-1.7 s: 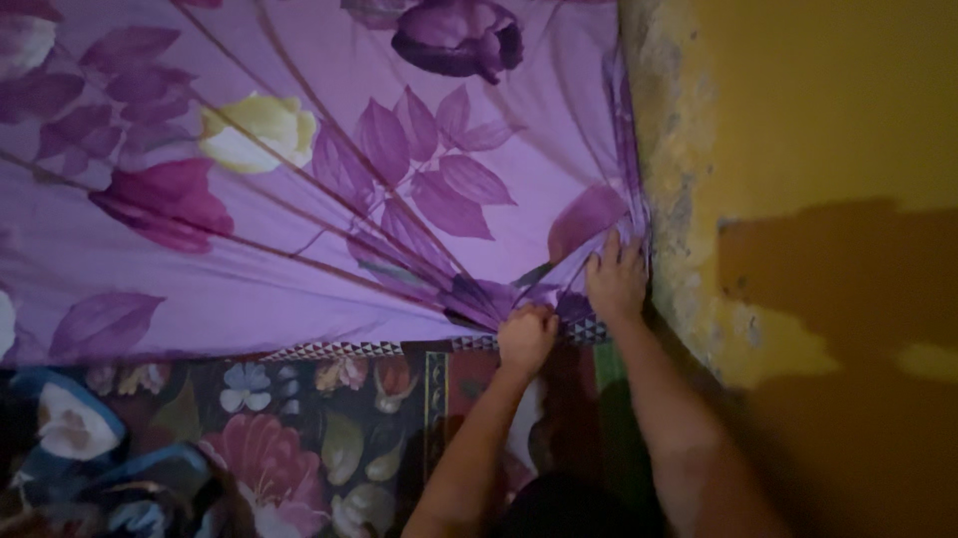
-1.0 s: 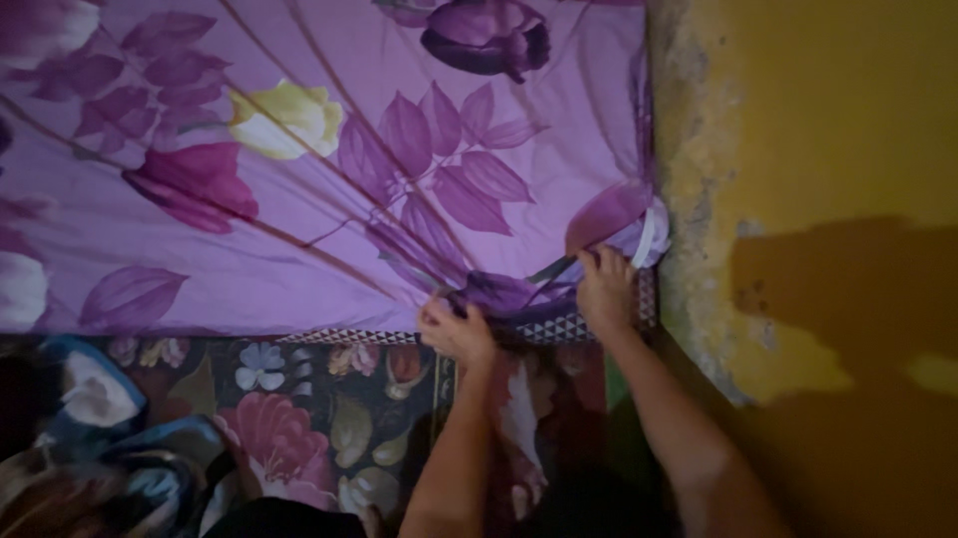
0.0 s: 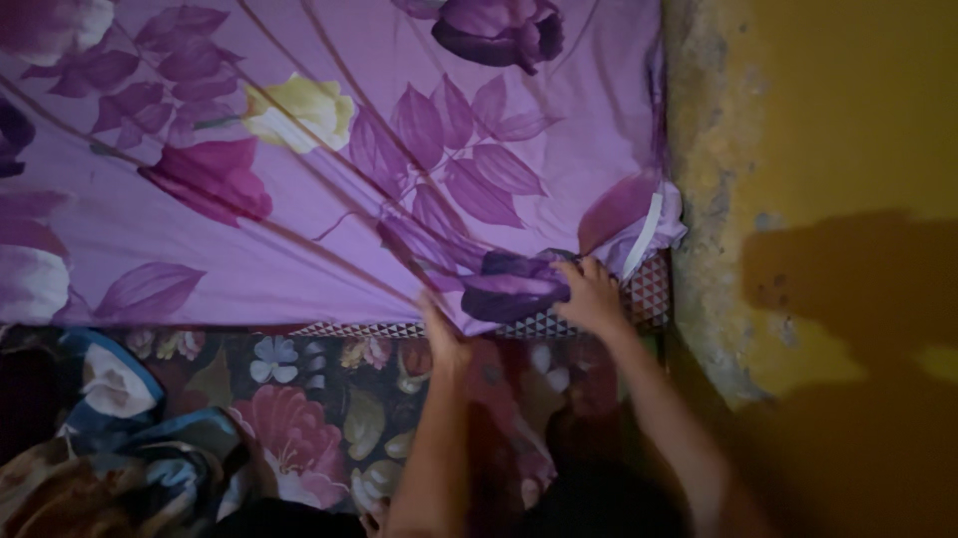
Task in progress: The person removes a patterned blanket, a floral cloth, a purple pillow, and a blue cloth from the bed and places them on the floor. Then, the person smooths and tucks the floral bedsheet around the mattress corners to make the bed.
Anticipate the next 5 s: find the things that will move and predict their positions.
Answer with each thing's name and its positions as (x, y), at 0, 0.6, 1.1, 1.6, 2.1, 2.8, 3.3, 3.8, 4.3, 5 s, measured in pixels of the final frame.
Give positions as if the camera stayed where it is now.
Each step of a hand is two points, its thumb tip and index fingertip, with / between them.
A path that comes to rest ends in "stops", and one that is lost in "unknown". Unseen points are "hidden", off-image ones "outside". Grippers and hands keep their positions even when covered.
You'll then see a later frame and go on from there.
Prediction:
purple floral bedsheet: (347, 158) (335, 153) (341, 154) (329, 150) (344, 158) (351, 160) (350, 170) (349, 171) (358, 163) (359, 164)
left hand: (423, 298)/(442, 289) (469, 304)/(479, 298) (449, 288)/(475, 282) (380, 318)/(337, 340) (420, 246)/(412, 249) (532, 330)/(528, 314) (540, 334)/(544, 315) (561, 366)/(564, 346) (586, 295)/(583, 279) (596, 344)/(590, 333)
right hand: (562, 306)/(557, 260) (621, 248)/(637, 230) (615, 217)/(598, 216) (648, 224)/(679, 212) (620, 195)/(633, 194) (643, 251)/(642, 245) (675, 245)/(670, 237) (648, 261)/(655, 258) (642, 271)/(643, 276) (646, 277)/(662, 267)

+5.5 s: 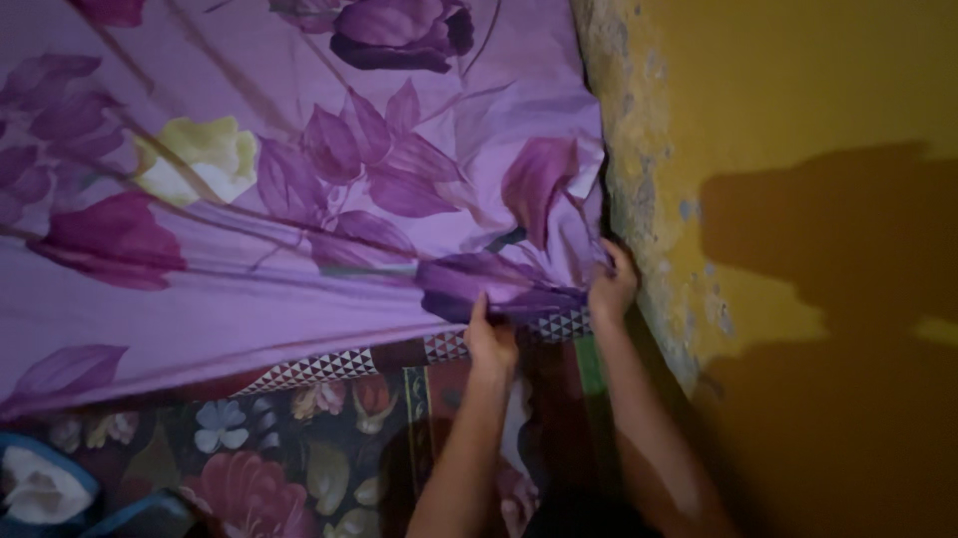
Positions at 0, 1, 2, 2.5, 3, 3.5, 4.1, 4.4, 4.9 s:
purple floral bedsheet: (284, 187) (296, 181) (310, 181) (293, 174) (204, 146) (239, 151) (316, 174) (328, 180) (331, 161)
left hand: (481, 294)/(490, 290) (492, 336)/(498, 329) (531, 340)/(532, 324) (517, 326)/(522, 328) (450, 338)/(463, 309) (488, 331)/(499, 299) (538, 270)/(528, 271) (536, 270)/(518, 253) (538, 265)/(523, 264)
right hand: (600, 267)/(604, 243) (607, 260)/(615, 243) (616, 267)/(613, 267) (586, 265)/(605, 239) (505, 289)/(510, 272) (505, 311)/(505, 272) (584, 254)/(584, 244) (594, 230)/(615, 199) (598, 219)/(603, 205)

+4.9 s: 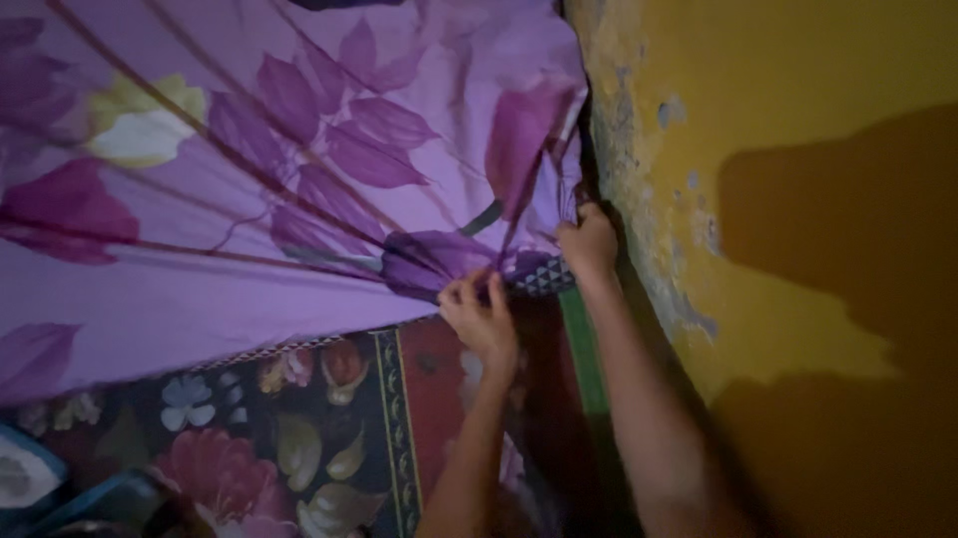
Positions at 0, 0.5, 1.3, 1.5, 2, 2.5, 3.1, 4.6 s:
purple floral bedsheet: (269, 161) (288, 149) (290, 172) (287, 171) (298, 173) (305, 173) (308, 177) (299, 180)
left hand: (494, 276)/(478, 274) (486, 252)/(488, 253) (502, 301)/(505, 293) (502, 297)/(510, 290) (494, 296)/(498, 284) (501, 301)/(502, 287) (505, 333)/(507, 324) (405, 326)/(423, 315)
right hand: (564, 225)/(572, 210) (579, 219)/(577, 204) (582, 204)/(589, 206) (583, 195)/(587, 202) (598, 237)/(597, 242) (558, 268)/(540, 268) (558, 259)/(542, 258) (544, 285)/(569, 284)

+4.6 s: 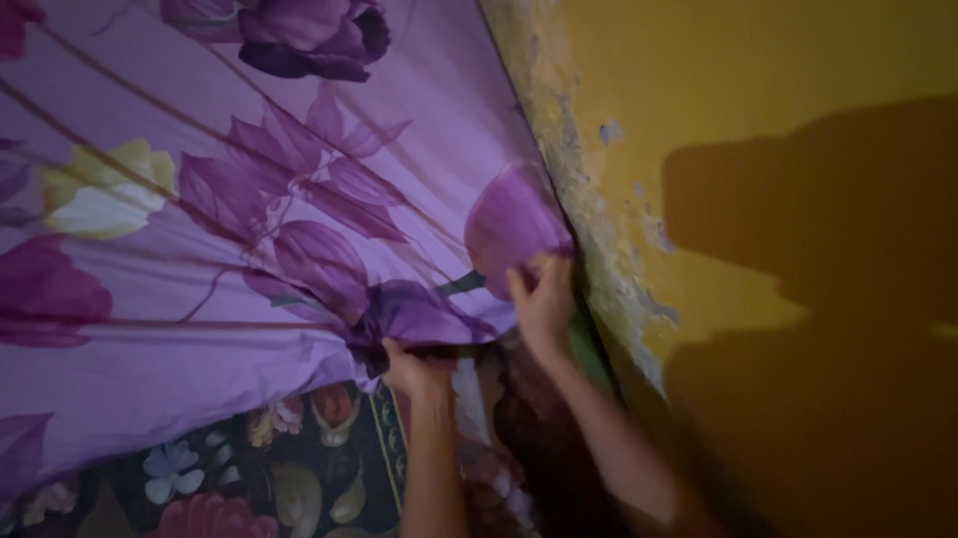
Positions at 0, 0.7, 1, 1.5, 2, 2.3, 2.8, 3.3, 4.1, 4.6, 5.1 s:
purple floral bedsheet: (254, 206) (257, 209) (260, 211) (257, 218) (249, 217) (248, 219) (276, 211) (267, 215) (223, 218) (158, 244) (172, 251)
left hand: (382, 334)/(400, 321) (384, 328)/(379, 328) (386, 335)/(369, 329) (435, 324)/(464, 302) (409, 317)/(439, 294) (405, 317)/(438, 291) (436, 321)/(469, 299) (429, 319)/(464, 297) (327, 370)/(347, 352) (159, 406)/(181, 383) (178, 381)/(157, 382)
right hand: (509, 274)/(534, 269) (478, 290)/(494, 271) (476, 316)/(482, 323) (564, 257)/(564, 260) (539, 219)/(511, 217) (545, 226)/(518, 224) (527, 264)/(501, 261) (546, 318)/(526, 307) (459, 341)/(470, 338) (383, 327)/(368, 279) (333, 333)/(344, 283)

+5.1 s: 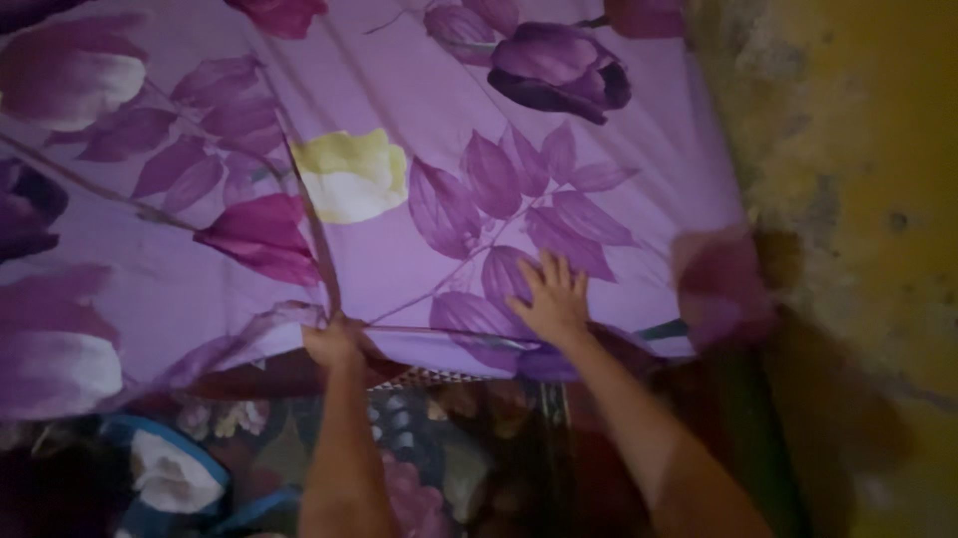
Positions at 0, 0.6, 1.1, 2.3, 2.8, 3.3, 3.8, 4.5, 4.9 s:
purple floral bedsheet: (374, 194) (346, 199) (394, 182) (395, 220) (386, 222) (394, 209) (407, 179) (441, 178) (437, 178)
left hand: (342, 312)/(322, 309) (323, 325)/(303, 325) (318, 321)/(305, 328) (302, 363)/(281, 398) (276, 383)/(279, 380) (263, 385)/(254, 392) (373, 368)/(370, 369) (375, 334)/(386, 320) (379, 335)/(400, 318)
right hand: (506, 302)/(523, 257) (543, 277)/(576, 238) (529, 256)/(532, 216) (503, 299)/(508, 258) (460, 310)/(469, 265) (386, 318)/(388, 276) (509, 245)/(522, 218) (609, 307)/(625, 286) (562, 267)/(581, 233)

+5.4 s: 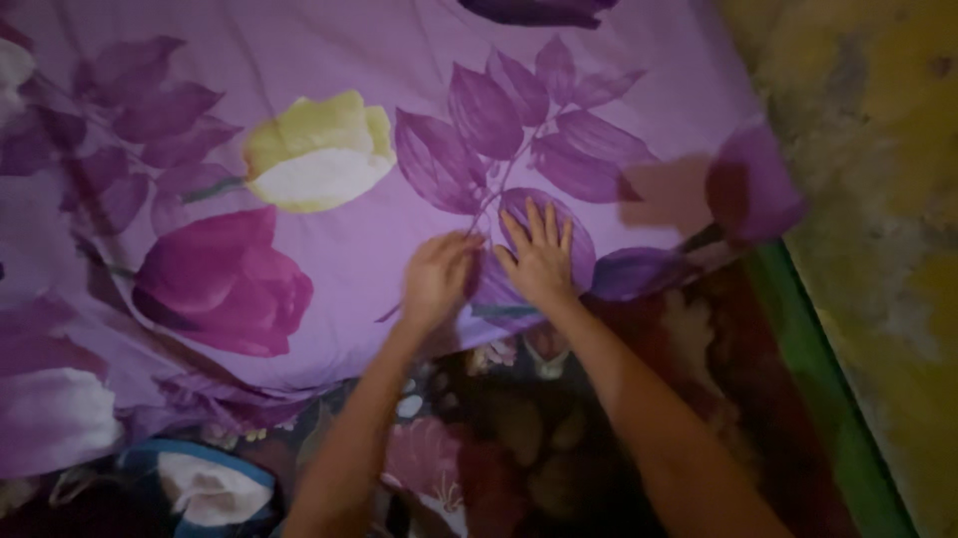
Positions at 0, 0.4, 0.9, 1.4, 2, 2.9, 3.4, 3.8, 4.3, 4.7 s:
purple floral bedsheet: (352, 179) (348, 186) (359, 185) (361, 184) (351, 173) (382, 167) (378, 169) (379, 171) (338, 198) (291, 238)
left hand: (464, 258)/(473, 245) (510, 300)/(499, 268) (513, 316)/(494, 287) (495, 300)/(473, 276) (447, 308)/(410, 299) (417, 301)/(429, 285) (416, 320)/(422, 304) (358, 309)/(373, 291) (175, 421)/(186, 420) (142, 406)/(98, 454)
right hand: (498, 250)/(505, 211) (530, 281)/(549, 257) (568, 285)/(577, 279) (543, 298)/(527, 295) (508, 243)/(497, 236) (566, 282)/(549, 271) (521, 239)/(508, 232) (494, 329)/(484, 336) (430, 278)/(427, 233) (389, 328)/(391, 278)

